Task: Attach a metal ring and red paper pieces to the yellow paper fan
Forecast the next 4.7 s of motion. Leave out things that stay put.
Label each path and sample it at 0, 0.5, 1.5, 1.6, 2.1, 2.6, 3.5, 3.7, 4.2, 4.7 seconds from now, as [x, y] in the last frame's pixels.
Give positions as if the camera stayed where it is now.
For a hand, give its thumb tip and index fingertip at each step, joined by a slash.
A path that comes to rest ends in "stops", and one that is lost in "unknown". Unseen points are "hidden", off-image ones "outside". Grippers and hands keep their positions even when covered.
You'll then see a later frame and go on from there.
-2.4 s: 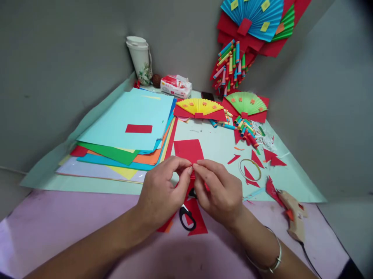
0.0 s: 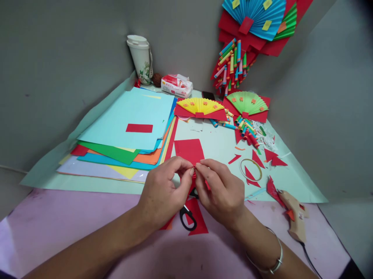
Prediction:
fringed red paper strip: [189, 184] [189, 188] [188, 191] [188, 192] [187, 192] [187, 193] [187, 195] stops

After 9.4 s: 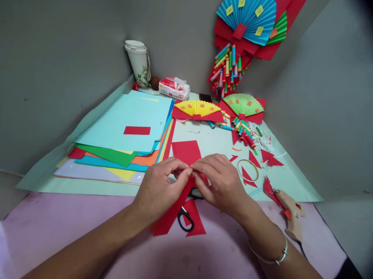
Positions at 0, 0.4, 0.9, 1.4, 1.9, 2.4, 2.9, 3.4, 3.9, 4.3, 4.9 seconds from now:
fringed red paper strip: [181, 198] [181, 197] [182, 195] [184, 193] [185, 191] [187, 186] [183, 193] [181, 195] [184, 190] [184, 187] [179, 202]

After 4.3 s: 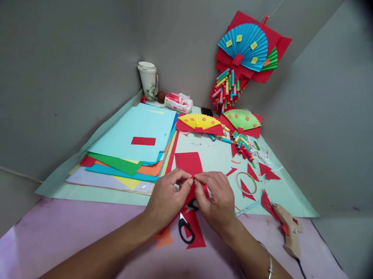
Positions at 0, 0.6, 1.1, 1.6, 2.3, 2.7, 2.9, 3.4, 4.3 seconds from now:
fringed red paper strip: [188, 197] [183, 212] [183, 210] [182, 209] [181, 214] [184, 216] [184, 216] [183, 214] [180, 213]
left hand: [191, 180]/[193, 185] [195, 185]/[196, 189] [196, 183]/[198, 186] [195, 179]/[195, 182] [195, 181]/[195, 185] [195, 184]/[197, 186] [195, 183]/[197, 186] [196, 183]/[197, 188] [197, 189]/[195, 196]
right hand: [199, 182]/[194, 180] [201, 188]/[197, 184] [201, 186]/[197, 181] [200, 189]/[194, 176] [199, 187]/[193, 181] [201, 186]/[196, 181] [201, 186]/[196, 180] [202, 187]/[197, 184] [202, 192]/[199, 192]

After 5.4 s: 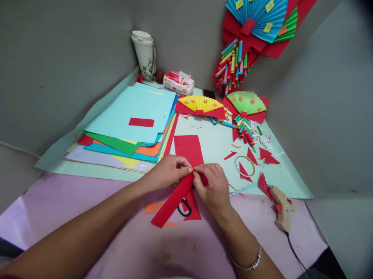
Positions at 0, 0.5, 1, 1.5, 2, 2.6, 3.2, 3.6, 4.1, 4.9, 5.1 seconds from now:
fringed red paper strip: [177, 195] [175, 193] [176, 198] [177, 200] [178, 202] [182, 191] [190, 203] [198, 204] [227, 162] [224, 160] [219, 160]
left hand: [195, 169]/[191, 175] [193, 169]/[189, 174] [196, 170]/[191, 176] [197, 168]/[190, 177] [194, 170]/[189, 176] [189, 157]/[186, 163] [194, 165]/[190, 171] [194, 167]/[189, 172] [200, 170]/[202, 166] [200, 168]/[196, 168] [199, 165]/[196, 165]
right hand: [198, 173]/[193, 172] [198, 173]/[194, 172] [199, 174]/[193, 172] [198, 176]/[191, 173] [198, 175]/[193, 172] [205, 172]/[200, 160] [197, 173]/[194, 170] [199, 173]/[195, 169] [201, 170]/[197, 166] [206, 167]/[200, 168] [206, 166]/[201, 172]

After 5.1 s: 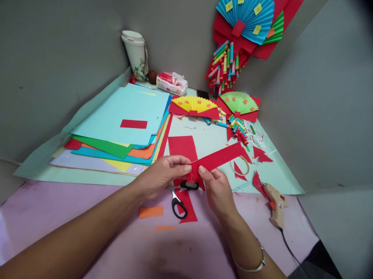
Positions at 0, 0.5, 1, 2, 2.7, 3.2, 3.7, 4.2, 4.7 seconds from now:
fringed red paper strip: [213, 160] [210, 159] [207, 162] [181, 144] [173, 135] [174, 139] [178, 140] [180, 138] [177, 137]
black-handled scissors: [176, 192] [176, 192] [176, 192] [176, 192] [184, 185] [182, 179] [188, 171] stops
left hand: [193, 167]/[190, 167] [194, 166]/[188, 167] [190, 165]/[185, 167] [172, 145]/[169, 148] [162, 137]/[159, 140] [167, 140]/[162, 144] [169, 143]/[166, 146] [170, 143]/[167, 145] [168, 140]/[165, 145]
right hand: [200, 167]/[195, 173] [201, 167]/[199, 177] [199, 167]/[196, 179] [186, 200]/[181, 191] [191, 186]/[182, 179] [194, 186]/[181, 175] [196, 176]/[187, 168] stops

